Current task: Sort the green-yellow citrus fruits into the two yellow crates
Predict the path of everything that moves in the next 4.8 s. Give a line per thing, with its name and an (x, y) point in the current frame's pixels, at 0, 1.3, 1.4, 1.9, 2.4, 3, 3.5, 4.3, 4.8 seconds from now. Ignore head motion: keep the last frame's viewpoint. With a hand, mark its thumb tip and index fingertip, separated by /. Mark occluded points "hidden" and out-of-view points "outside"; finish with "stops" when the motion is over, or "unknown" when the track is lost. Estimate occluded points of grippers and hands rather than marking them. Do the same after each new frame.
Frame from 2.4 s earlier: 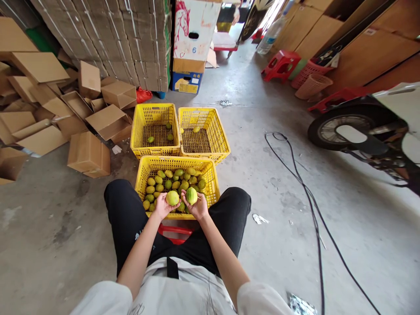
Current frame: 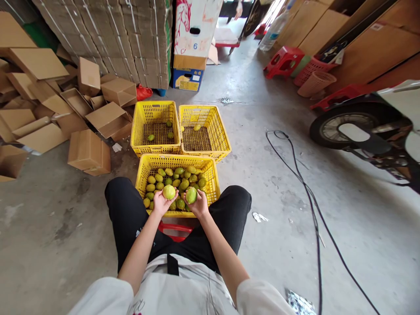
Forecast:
right hand: (195, 189)/(192, 188) (193, 188)/(193, 185) (194, 188)/(192, 184) (196, 190)/(194, 184) (193, 189)/(192, 187) (194, 190)/(192, 187) (185, 192)/(187, 193) (194, 188)/(193, 185) (192, 190)/(192, 188)

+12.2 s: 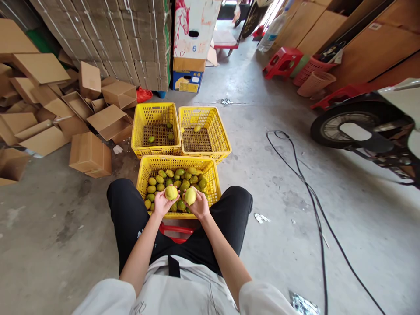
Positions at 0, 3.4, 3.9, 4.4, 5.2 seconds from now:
yellow citrus fruit: (171, 192) (167, 128) stops
green-yellow citrus fruit: (190, 196) (198, 128) stops
right hand: (195, 191)/(193, 188) (194, 205)/(197, 195) (194, 197)/(199, 188) (196, 193)/(207, 181) (189, 196)/(191, 190)

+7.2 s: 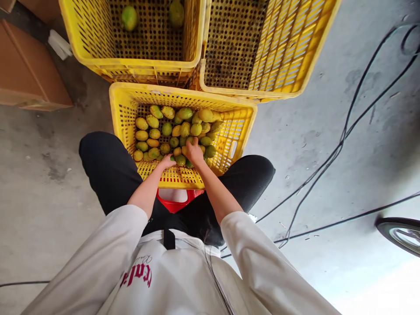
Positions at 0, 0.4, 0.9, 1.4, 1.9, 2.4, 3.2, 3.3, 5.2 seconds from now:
small yellow citrus fruit: hidden hidden (181, 146) (181, 146) (181, 146) (181, 146) (181, 151) (180, 150) (169, 230)
left hand: (177, 163)/(174, 154) (178, 159)/(173, 152) (178, 159)/(175, 151) (178, 160)/(176, 152) (178, 163)/(176, 154) (176, 157)/(174, 158) (179, 154)/(178, 152) (180, 148)/(179, 147) (170, 157)/(176, 159)
right hand: (189, 150)/(186, 144) (190, 146)/(193, 140) (185, 144)/(186, 144) (184, 148)/(183, 137) (181, 150)/(180, 139) (184, 148)/(180, 141) (184, 158)/(185, 149) unknown

